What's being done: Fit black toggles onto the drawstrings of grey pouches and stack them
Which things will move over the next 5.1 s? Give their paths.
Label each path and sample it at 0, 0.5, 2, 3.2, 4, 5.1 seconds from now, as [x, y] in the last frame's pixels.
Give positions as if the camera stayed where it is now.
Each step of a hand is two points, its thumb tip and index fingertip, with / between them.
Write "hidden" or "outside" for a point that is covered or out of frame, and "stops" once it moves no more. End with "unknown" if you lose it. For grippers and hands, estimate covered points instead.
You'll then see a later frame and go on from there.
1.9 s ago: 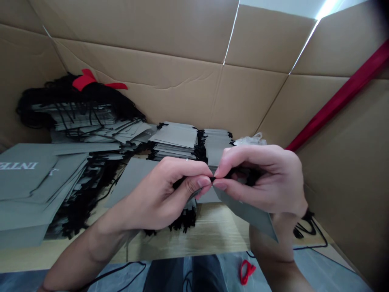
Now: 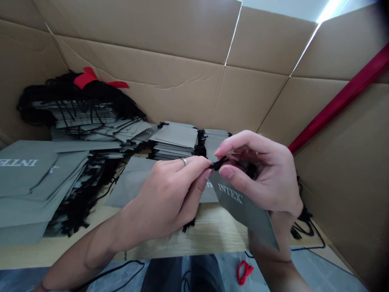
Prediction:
grey INTEX pouch: [244, 207] [240, 210] [236, 213] [245, 205] [239, 222] [246, 209]
left hand: [205, 173]/[210, 178] [212, 171]/[209, 175] [212, 183]/[197, 205] [211, 184]/[204, 204] [214, 181]/[207, 204] [174, 128]/[172, 118]
right hand: [213, 171]/[218, 160] [205, 169]/[217, 169] [219, 179]/[218, 163] [208, 194]/[217, 182] [216, 174]/[217, 163] [216, 153]/[215, 163]

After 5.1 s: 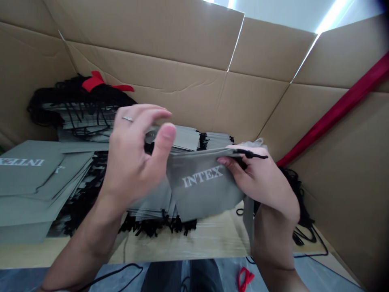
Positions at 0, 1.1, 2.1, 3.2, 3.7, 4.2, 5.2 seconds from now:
grey INTEX drawstring pouch: [202, 183] [208, 202] [198, 221] [201, 207] [196, 239] [207, 208] [204, 211]
grey INTEX pouch: [249, 213] [255, 214] [260, 221] [253, 220] [221, 162] [228, 151] [260, 227]
left hand: [182, 132]/[179, 122] [210, 167]/[215, 165] [204, 184]/[205, 188] [201, 181]/[197, 195] [204, 185]/[209, 185] [210, 184]/[213, 192] [208, 179]/[214, 186]
right hand: [220, 157]/[218, 166] [221, 163]/[220, 163] [217, 183]/[213, 185] [217, 175]/[216, 179] [224, 179]/[224, 188] [223, 177]/[222, 187] [211, 186]/[218, 184]

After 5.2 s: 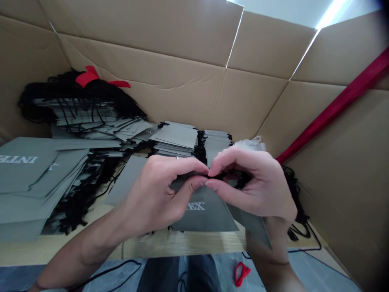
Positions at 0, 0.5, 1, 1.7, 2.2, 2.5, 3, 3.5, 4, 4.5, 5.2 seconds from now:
grey INTEX drawstring pouch: [198, 208] [184, 240] [197, 242] [215, 232] [225, 232] [216, 234] [195, 248] [198, 243] [204, 226] [205, 224] [217, 235]
grey INTEX pouch: [252, 223] [245, 223] [245, 209] [252, 220] [257, 223] [260, 225] [255, 220] [251, 225] [244, 212] [230, 196] [230, 186]
left hand: [202, 176]/[209, 183] [204, 195]/[204, 201] [207, 182]/[209, 190] [207, 183]/[214, 189] [204, 193]/[204, 206] [206, 179]/[208, 194] [215, 185]/[215, 198] [213, 187]/[211, 204] [212, 179]/[214, 180] [210, 171]/[209, 178] [208, 179]/[191, 200]
right hand: [205, 183]/[212, 181] [205, 208]/[213, 190] [216, 185]/[224, 171] [204, 186]/[210, 178] [202, 198]/[209, 190] [204, 190]/[214, 184] [208, 195]/[218, 185] [221, 191]/[223, 172] [208, 172]/[222, 168] [198, 162]/[214, 166] [204, 155]/[220, 164]

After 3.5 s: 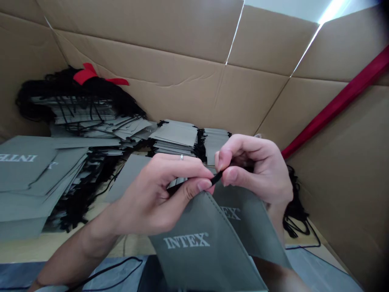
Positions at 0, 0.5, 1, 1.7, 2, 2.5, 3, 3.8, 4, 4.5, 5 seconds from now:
grey INTEX drawstring pouch: [198, 242] [203, 225] [204, 222] [216, 233] [208, 236] [213, 228] [216, 241] [206, 162] [194, 132] [154, 141] [135, 179]
grey INTEX pouch: [250, 223] [244, 210] [230, 194] [229, 185] [223, 182] [230, 186] [238, 191] [258, 199] [238, 196] [215, 214] [224, 179]
left hand: [212, 185]/[210, 202] [212, 177]/[213, 178] [210, 169]/[209, 176] [208, 178]/[190, 199] [208, 175]/[196, 197] [208, 176]/[197, 196] [208, 175]/[195, 196] [192, 148]/[178, 165] [180, 130]/[173, 150] [161, 169]/[138, 140] [126, 196]/[134, 175]
right hand: [220, 189]/[223, 170] [207, 170]/[222, 166] [197, 160]/[214, 164] [204, 153]/[219, 163] [210, 189]/[212, 161] [204, 169]/[215, 173] [210, 169]/[213, 158] [235, 150]/[245, 150] [214, 152]/[220, 151] [194, 159]/[190, 162] [192, 169]/[191, 173]

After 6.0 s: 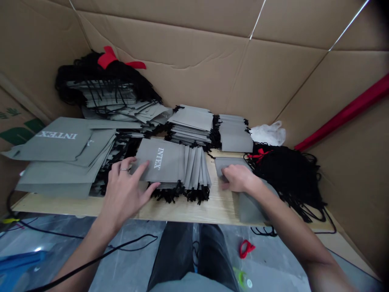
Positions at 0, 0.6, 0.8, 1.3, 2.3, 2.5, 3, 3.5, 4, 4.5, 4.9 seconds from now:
grey INTEX pouch: [255, 201] [241, 186] [245, 186] stops
grey INTEX pouch: [229, 169] [220, 176] [220, 176] [220, 176] hidden hidden hidden hidden hidden hidden hidden
bunch of grey drawstring pouches: [194, 167] [194, 167] [194, 167] [191, 170] [184, 162] [183, 161] [181, 159] [180, 159] [180, 162] [181, 164] [184, 158]
left hand: [157, 179]/[148, 163] [175, 185]/[162, 157] [181, 184]/[169, 157] [183, 183]/[170, 157] [180, 170]/[180, 161] [181, 169]/[179, 159] [183, 177]/[177, 157] [172, 166]/[174, 163] [176, 168]/[177, 162] [179, 173]/[179, 162] [176, 166]/[176, 166]
right hand: [223, 184]/[225, 177] [207, 165]/[210, 161] [193, 161]/[198, 158] [179, 169]/[185, 170] [183, 165]/[186, 165] [180, 163]/[183, 165] [175, 158]/[176, 158] [194, 179]/[185, 172] [186, 155]/[184, 163] [189, 153]/[186, 157] [203, 190]/[194, 171]

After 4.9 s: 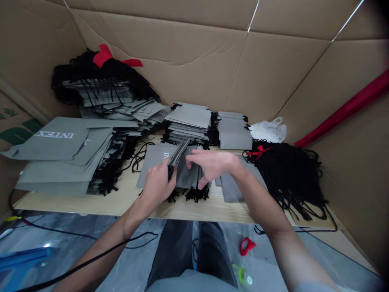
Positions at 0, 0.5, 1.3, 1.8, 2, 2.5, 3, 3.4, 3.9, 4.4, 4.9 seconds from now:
bunch of grey drawstring pouches: [179, 156] [178, 158] [184, 157] [187, 161] [186, 158] [185, 158] [188, 158] [186, 156] [188, 157] [184, 154] [184, 153]
left hand: [174, 165]/[174, 164] [176, 168]/[175, 167] [181, 173]/[177, 165] [190, 179]/[179, 170] [183, 173]/[178, 166] [183, 172]/[178, 166] [185, 175]/[181, 166] [184, 173]/[180, 166] [186, 173]/[182, 166] [181, 169]/[177, 164] [180, 167]/[175, 164]
right hand: [201, 188]/[191, 170] [190, 170]/[188, 173] [187, 141]/[196, 154] [187, 132]/[191, 151] [189, 134]/[199, 152] [189, 134]/[197, 155] [192, 125]/[203, 152] [192, 129]/[204, 153] [196, 123]/[205, 152] [192, 132]/[205, 153] [192, 132]/[204, 154]

